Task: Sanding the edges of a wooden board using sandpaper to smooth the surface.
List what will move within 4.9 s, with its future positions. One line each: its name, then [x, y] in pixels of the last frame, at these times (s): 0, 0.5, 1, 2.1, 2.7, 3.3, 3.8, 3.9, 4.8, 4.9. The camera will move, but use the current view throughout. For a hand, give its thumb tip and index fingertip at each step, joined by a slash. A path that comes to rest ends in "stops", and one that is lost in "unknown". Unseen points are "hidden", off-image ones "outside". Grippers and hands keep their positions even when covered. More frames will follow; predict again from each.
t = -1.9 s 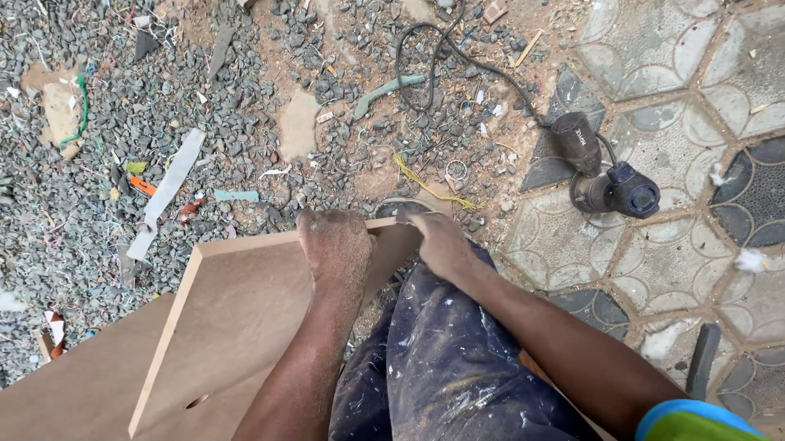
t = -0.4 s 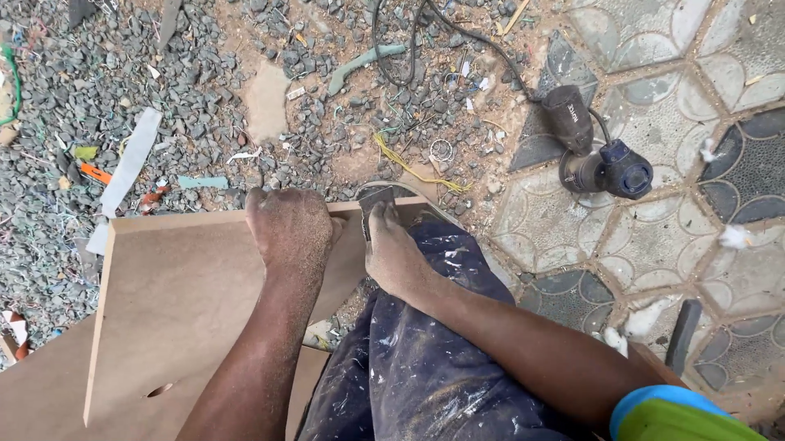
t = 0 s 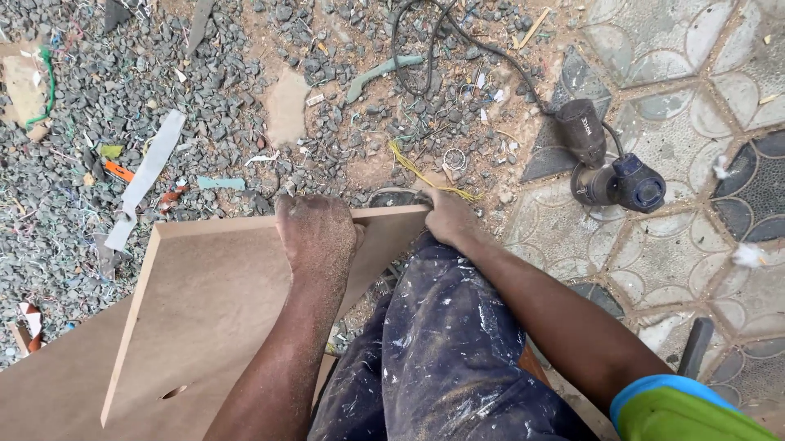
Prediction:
light brown MDF board: [239, 306] [236, 299] [236, 296] [244, 300] [241, 286] [255, 291] [245, 330] [250, 333] [269, 323] [265, 329]
folded piece of sandpaper: [423, 200] [395, 203] [432, 210] [421, 202] [394, 199] [377, 204] [369, 197] [395, 204] [324, 218] [279, 243]
left hand: [330, 216]/[328, 220] [337, 216]/[331, 216] [340, 215]/[327, 212] [345, 220]/[330, 205] [338, 213]/[331, 215] [346, 199]/[342, 209] [253, 285]/[235, 272] [266, 281]/[239, 283] [274, 268]/[233, 255] [273, 266]/[232, 257]
right hand: [432, 214]/[419, 195] [417, 217]/[398, 211] [444, 220]/[428, 205] [427, 217]/[419, 208] [398, 229]/[394, 212] [371, 212]/[361, 192] [367, 213]/[360, 192] [385, 212]/[376, 199] [356, 249]/[321, 217] [325, 261]/[277, 237]

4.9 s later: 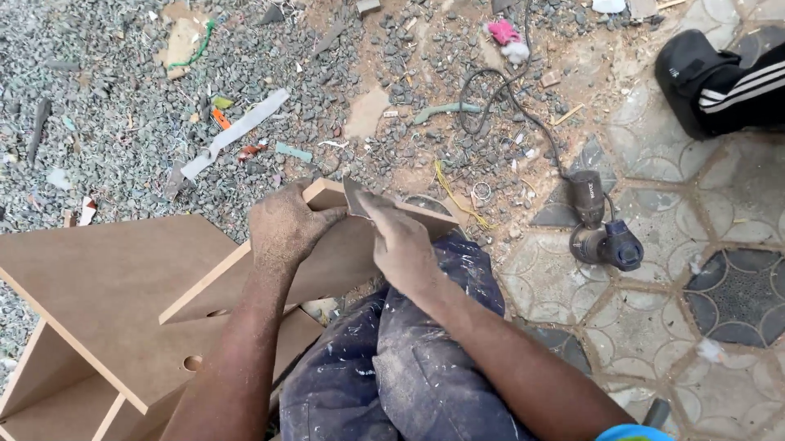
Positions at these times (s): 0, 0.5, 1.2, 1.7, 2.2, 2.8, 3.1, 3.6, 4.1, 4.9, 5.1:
light brown MDF board: [319, 260] [310, 254] [314, 239] [308, 241] [302, 238] [284, 248] [303, 246] [312, 242] [313, 233] [300, 224] [303, 218]
folded piece of sandpaper: [357, 198] [338, 174] [411, 184] [411, 193] [370, 172] [382, 193] [341, 172] [385, 176] [426, 197] [371, 179] [448, 216]
left hand: [350, 210]/[317, 199] [353, 194]/[274, 130] [343, 187]/[311, 173] [349, 189]/[313, 176] [345, 190]/[295, 148] [346, 195]/[316, 189] [337, 191]/[319, 180] [353, 195]/[315, 187] [349, 194]/[313, 170] [365, 175]/[289, 130] [369, 170]/[298, 105]
right hand: [382, 227]/[359, 193] [359, 205]/[328, 166] [388, 225]/[410, 185] [421, 209]/[402, 191] [379, 194]/[364, 173] [383, 212]/[374, 173] [362, 199]/[345, 151] [399, 193]/[370, 170] [438, 230]/[424, 188] [379, 203]/[374, 165] [448, 234]/[451, 207]

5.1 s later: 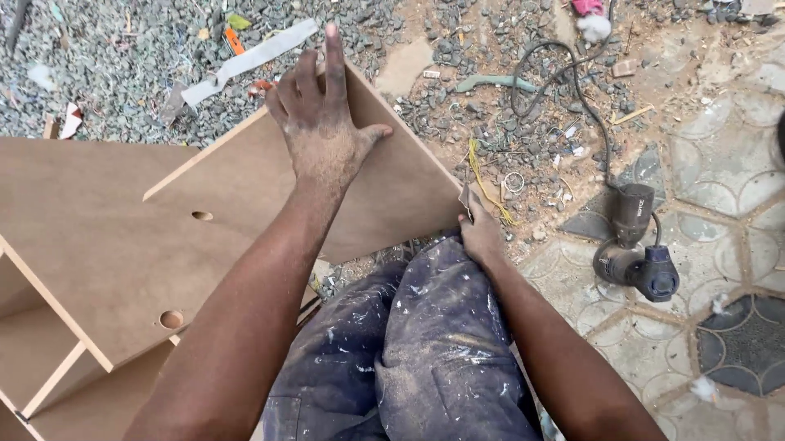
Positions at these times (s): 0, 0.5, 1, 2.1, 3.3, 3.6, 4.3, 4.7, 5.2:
light brown MDF board: [313, 178] [318, 176] [283, 254] [403, 202] [321, 288] [336, 279] [345, 282] [332, 280] [344, 277]
folded piece of sandpaper: [466, 200] [482, 212] [323, 172] [378, 157] [461, 180] [458, 188] [448, 177] [450, 176] [481, 194]
left hand: [396, 133]/[335, 34] [384, 148]/[351, 45] [350, 169]/[338, 143] [356, 176]/[329, 151] [325, 264]/[265, 258] [331, 254]/[281, 256] [339, 260]/[286, 265] [343, 253]/[284, 259] [365, 261]/[334, 239]
right hand: [463, 220]/[471, 190] [484, 226]/[485, 204] [343, 181]/[311, 158] [392, 183]/[356, 142] [438, 209]/[422, 167] [435, 213]/[419, 172] [434, 201]/[422, 152] [435, 197]/[423, 146] [485, 211]/[458, 167]

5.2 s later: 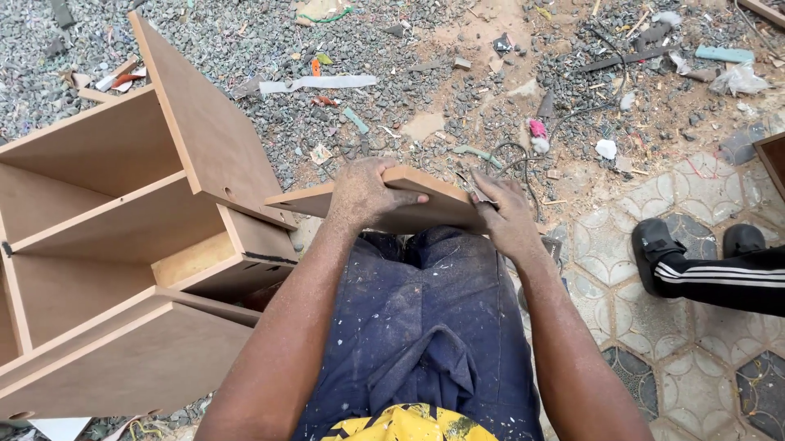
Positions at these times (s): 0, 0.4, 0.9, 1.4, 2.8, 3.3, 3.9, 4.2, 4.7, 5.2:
light brown MDF board: [399, 206] [411, 218] [422, 223] [433, 230] [420, 229] [418, 225] [417, 230] [433, 233] [443, 236] [444, 230]
folded piece of sandpaper: [480, 192] [476, 218] [481, 217] [533, 236] [492, 193] [445, 205] [480, 197] [506, 214] [494, 194] [486, 192]
left hand: [421, 194]/[402, 184] [443, 221]/[420, 207] [452, 221]/[444, 213] [474, 229]/[453, 222] [459, 234]/[449, 227] [455, 229]/[441, 224] [467, 237]/[453, 226] [472, 243]/[455, 233] [485, 247]/[461, 236] [472, 241]/[462, 233]
right hand: [478, 204]/[474, 175] [460, 243]/[463, 203] [461, 237]/[493, 184] [530, 239]/[541, 223] [503, 168]/[499, 168] [438, 157]/[421, 162] [485, 197]/[480, 195] [543, 185]/[523, 180] [516, 159]/[501, 167] [500, 157]/[492, 168]

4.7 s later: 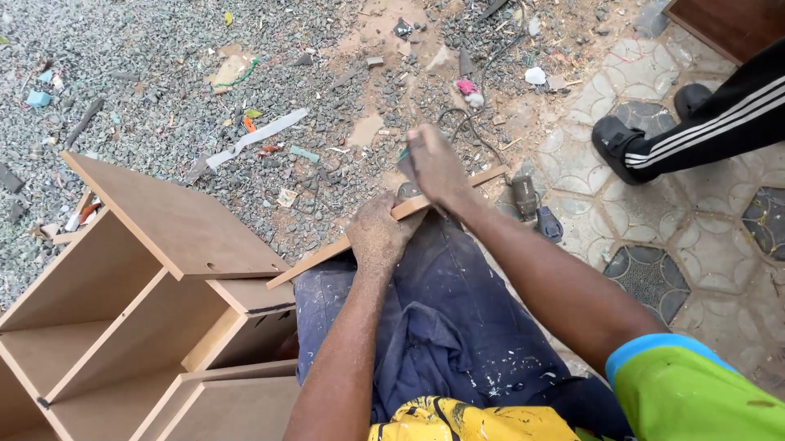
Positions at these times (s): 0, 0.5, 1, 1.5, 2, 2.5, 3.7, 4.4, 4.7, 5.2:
folded piece of sandpaper: [411, 168] [404, 169] [444, 174] [423, 196] [443, 189] [444, 209] [454, 197] [430, 194] [460, 195] [438, 198]
right hand: [410, 132]/[408, 142] [399, 135]/[401, 147] [445, 182]/[441, 171] [433, 227]/[413, 184] [443, 216]/[441, 181] [436, 211]/[448, 186] [456, 206]/[449, 217] [426, 216]/[421, 196] [457, 217]/[456, 186] [442, 214]/[438, 185]

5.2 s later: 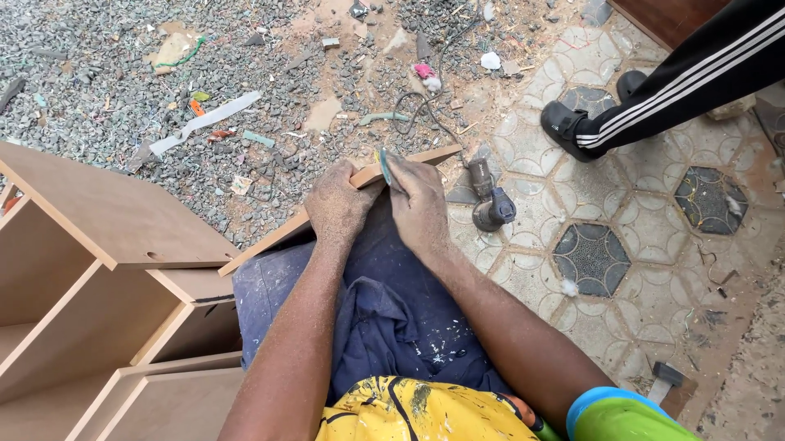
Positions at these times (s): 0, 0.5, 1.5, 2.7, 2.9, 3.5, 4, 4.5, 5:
light brown MDF board: [343, 198] [337, 202] [329, 208] [324, 210] [320, 210] [324, 206] [311, 210] [312, 211] [320, 210]
folded piece of sandpaper: [388, 169] [406, 166] [405, 166] [404, 156] [397, 159] [380, 132] [399, 136] [394, 129] [391, 163]
left hand: [382, 186]/[357, 190] [383, 184]/[358, 189] [375, 185]/[355, 189] [372, 185]/[358, 179] [368, 187]/[360, 181] [363, 188]/[365, 177] [357, 182]/[361, 175] [362, 183]/[363, 175] [364, 163]/[360, 180]
right hand: [393, 185]/[386, 156] [408, 177]/[400, 158] [409, 181]/[403, 159] [409, 186]/[398, 137] [393, 179]/[393, 141] [378, 122]/[375, 111] [404, 120]/[399, 127] [401, 115]/[388, 119] [389, 135]/[375, 126]

